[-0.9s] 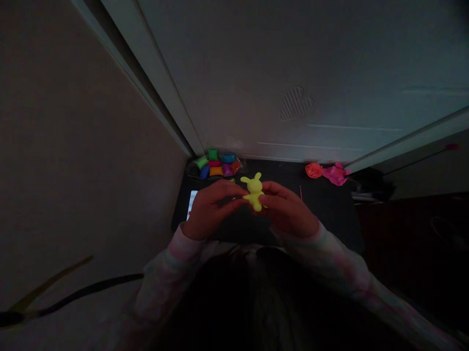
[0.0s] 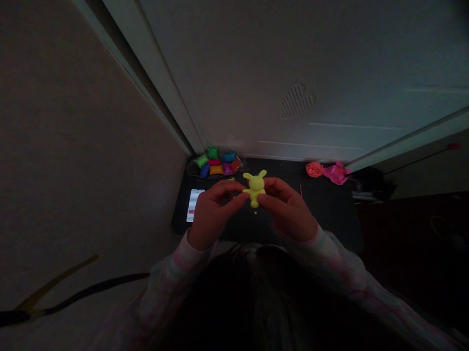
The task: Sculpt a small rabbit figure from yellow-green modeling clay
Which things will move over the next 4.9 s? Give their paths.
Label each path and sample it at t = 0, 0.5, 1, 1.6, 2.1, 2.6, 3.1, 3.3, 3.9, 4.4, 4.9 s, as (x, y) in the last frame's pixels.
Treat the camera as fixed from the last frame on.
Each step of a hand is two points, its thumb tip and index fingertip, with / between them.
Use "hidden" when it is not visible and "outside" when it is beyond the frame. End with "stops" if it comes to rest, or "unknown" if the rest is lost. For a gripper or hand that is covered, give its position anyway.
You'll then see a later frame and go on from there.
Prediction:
yellow-green clay rabbit figure: (255, 190) (255, 188) (263, 193) (266, 173) (269, 191) stops
left hand: (248, 196)/(245, 192) (248, 193)/(248, 190) (253, 208)/(255, 193) (236, 193)/(235, 185) (225, 209)/(225, 205) (225, 208)/(226, 204) (227, 209)/(227, 207) (228, 209)/(229, 208) (253, 212)/(258, 216) (263, 224)/(263, 220) (264, 234)/(267, 221)
right hand: (255, 199)/(258, 188) (255, 197)/(258, 186) (272, 199)/(264, 190) (264, 181)/(267, 177) (269, 190)/(268, 188) (268, 193)/(269, 189) (259, 212)/(260, 209) (251, 211)/(251, 208) (257, 221)/(253, 214) (267, 227)/(263, 221) (270, 231)/(268, 223)

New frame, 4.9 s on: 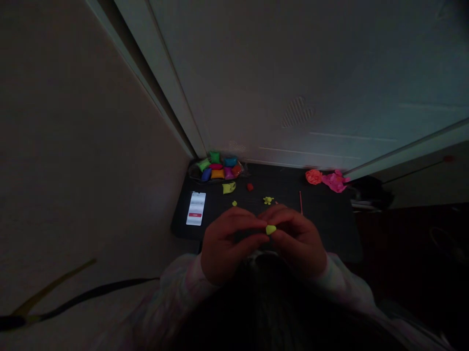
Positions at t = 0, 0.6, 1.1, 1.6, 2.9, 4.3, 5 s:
small yellow-green clay piece: hidden (295, 197) (308, 214) (317, 194) (254, 186) (253, 189) (252, 190)
left hand: (266, 237)/(269, 225) (249, 204)/(247, 195) (267, 202)/(263, 190) (273, 194)/(267, 182) (262, 205)/(253, 174) stops
right hand: (271, 234)/(270, 227) (295, 205)/(293, 207) (314, 226)/(314, 228) (320, 207)/(318, 213) (276, 203)/(274, 194) (275, 206)/(271, 196) (274, 206)/(269, 197)

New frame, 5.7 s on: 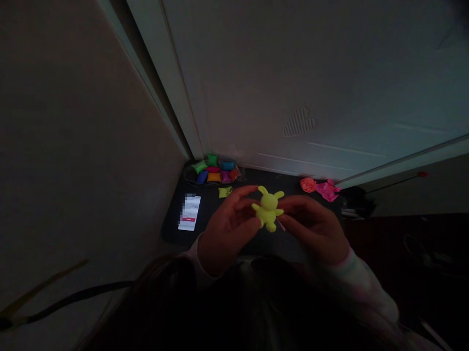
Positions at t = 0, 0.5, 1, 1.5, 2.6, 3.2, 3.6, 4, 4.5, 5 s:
yellow-green clay rabbit figure: (268, 209) (271, 212) (270, 216) (267, 213) (270, 216) (270, 215) (269, 214) (276, 222) (289, 263) (291, 265)
small yellow-green clay piece: (280, 212) (283, 217) (281, 221) (283, 217) (281, 220) (281, 220) (281, 218) (288, 230) (302, 251) (306, 253)
left hand: (265, 221)/(259, 191) (264, 223)/(260, 197) (271, 224)/(264, 206) (270, 221)/(264, 205) (272, 225)/(267, 207) (271, 223)/(267, 207) (271, 222)/(267, 206) (271, 233)/(276, 213) (278, 270)/(292, 232) (283, 271)/(299, 238)
right hand: (277, 221)/(277, 208) (281, 225)/(278, 216) (280, 228)/(278, 220) (282, 226)/(279, 217) (280, 230)/(275, 218) (281, 230)/(275, 218) (281, 226)/(276, 219) (285, 226)/(281, 215) (298, 253)/(295, 249) (304, 256)/(304, 253)

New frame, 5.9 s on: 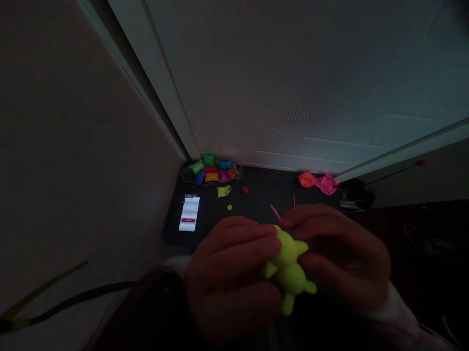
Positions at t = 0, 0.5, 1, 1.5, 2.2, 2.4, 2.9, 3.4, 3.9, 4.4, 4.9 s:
yellow-green clay rabbit figure: (289, 265) (288, 265) (261, 212) (265, 214) (263, 207) (266, 210) (267, 211) stops
right hand: (298, 258)/(295, 241) (294, 253)/(292, 247) (295, 231)/(291, 211) (277, 218)/(276, 216) (283, 210)/(278, 204) (281, 210)/(277, 213) (280, 208)/(278, 216) (277, 225)/(274, 216) (283, 218)/(278, 212) (275, 216)/(276, 217) (274, 214)/(275, 217)

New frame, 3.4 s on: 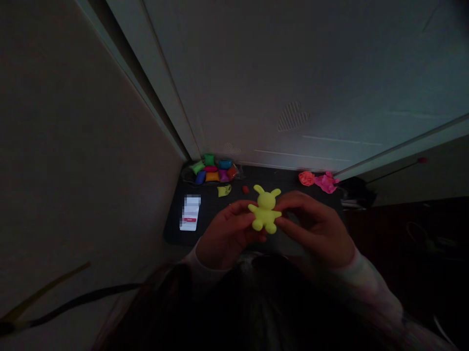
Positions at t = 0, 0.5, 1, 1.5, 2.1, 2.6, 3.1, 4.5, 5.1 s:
yellow-green clay rabbit figure: (265, 210) (266, 212) (268, 212) (268, 211) (264, 208) (264, 208) (267, 210) (280, 233) (278, 232)
left hand: (257, 216)/(258, 208) (259, 219)/(258, 207) (263, 222)/(259, 207) (261, 220)/(259, 205) (258, 216)/(255, 202) (255, 215)/(256, 203) (259, 219)/(256, 204) (276, 264)/(270, 226) (272, 262)/(267, 225)
right hand: (277, 222)/(273, 213) (282, 214)/(277, 209) (275, 213)/(276, 213) (274, 211)/(274, 214) (281, 206)/(278, 212) (274, 223)/(274, 209) (279, 221)/(276, 203) (282, 261)/(301, 214) (287, 258)/(297, 214)

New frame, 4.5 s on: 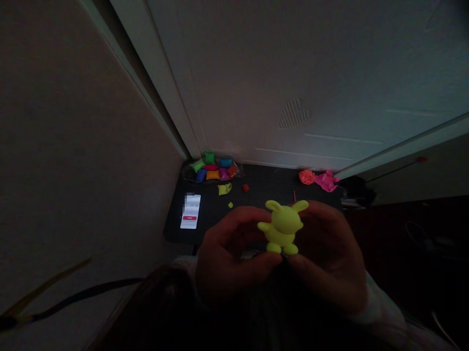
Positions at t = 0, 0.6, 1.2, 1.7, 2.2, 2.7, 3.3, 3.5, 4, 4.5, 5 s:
yellow-green clay rabbit figure: (283, 228) (281, 227) (287, 221) (285, 214) (284, 211) (281, 208) (275, 223) (276, 230) (272, 226) (267, 223) (270, 227)
left hand: (278, 259)/(273, 221) (274, 257)/(269, 220) (278, 258)/(268, 205) (270, 234)/(271, 224) (265, 231)/(265, 219) (273, 231)/(270, 229) (256, 223)/(264, 214) (259, 239)/(267, 228) (258, 243)/(265, 235) (252, 242)/(258, 229) (258, 243)/(265, 237)
right hand: (284, 255)/(304, 209) (289, 253)/(300, 209) (294, 235)/(298, 202) (289, 224)/(287, 200) (287, 222)/(284, 200) (282, 220)/(281, 203) (282, 233)/(281, 205) (287, 238)/(279, 210) (281, 260)/(278, 204) (270, 251)/(280, 197) (270, 252)/(280, 197)

